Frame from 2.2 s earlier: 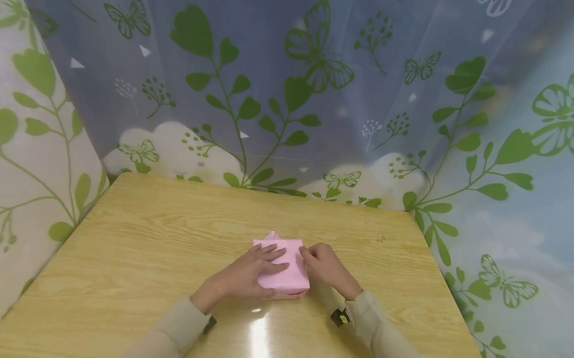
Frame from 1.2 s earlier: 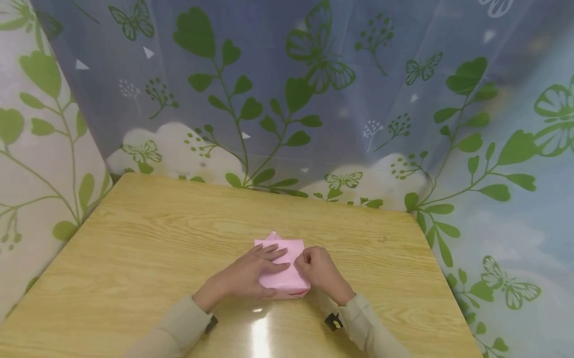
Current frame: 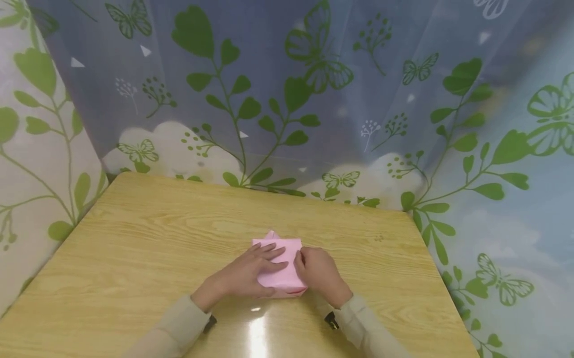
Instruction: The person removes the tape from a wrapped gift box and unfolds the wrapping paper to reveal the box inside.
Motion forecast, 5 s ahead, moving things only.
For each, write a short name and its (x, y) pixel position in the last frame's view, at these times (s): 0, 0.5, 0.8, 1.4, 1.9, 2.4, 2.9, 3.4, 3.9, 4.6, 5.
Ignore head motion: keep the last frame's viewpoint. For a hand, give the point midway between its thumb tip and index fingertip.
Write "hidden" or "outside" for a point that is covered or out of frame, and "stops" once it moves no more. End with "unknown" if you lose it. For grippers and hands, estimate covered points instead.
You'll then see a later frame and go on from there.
right hand: (300, 255) (301, 256) (301, 257) (304, 255) (300, 255) (303, 255) (304, 255) (306, 257) (307, 258) (308, 260) (311, 260)

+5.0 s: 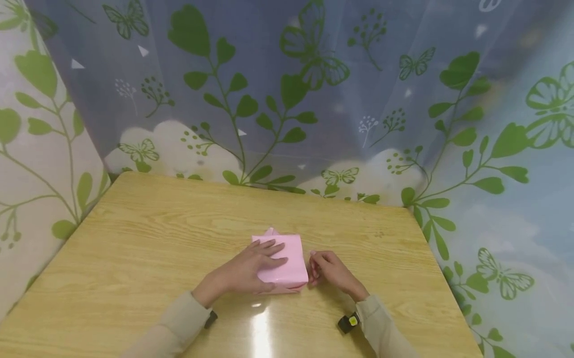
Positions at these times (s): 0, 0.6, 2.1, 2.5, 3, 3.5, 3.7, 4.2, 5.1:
pink wrapped gift box: (280, 262) (279, 263) (269, 265) (272, 264) (276, 261) stops
left hand: (281, 268) (283, 269) (278, 282) (279, 276) (283, 267) stops
right hand: (310, 257) (309, 273) (291, 265) (296, 260) (301, 257) (305, 254) (300, 259) (302, 261) (305, 261)

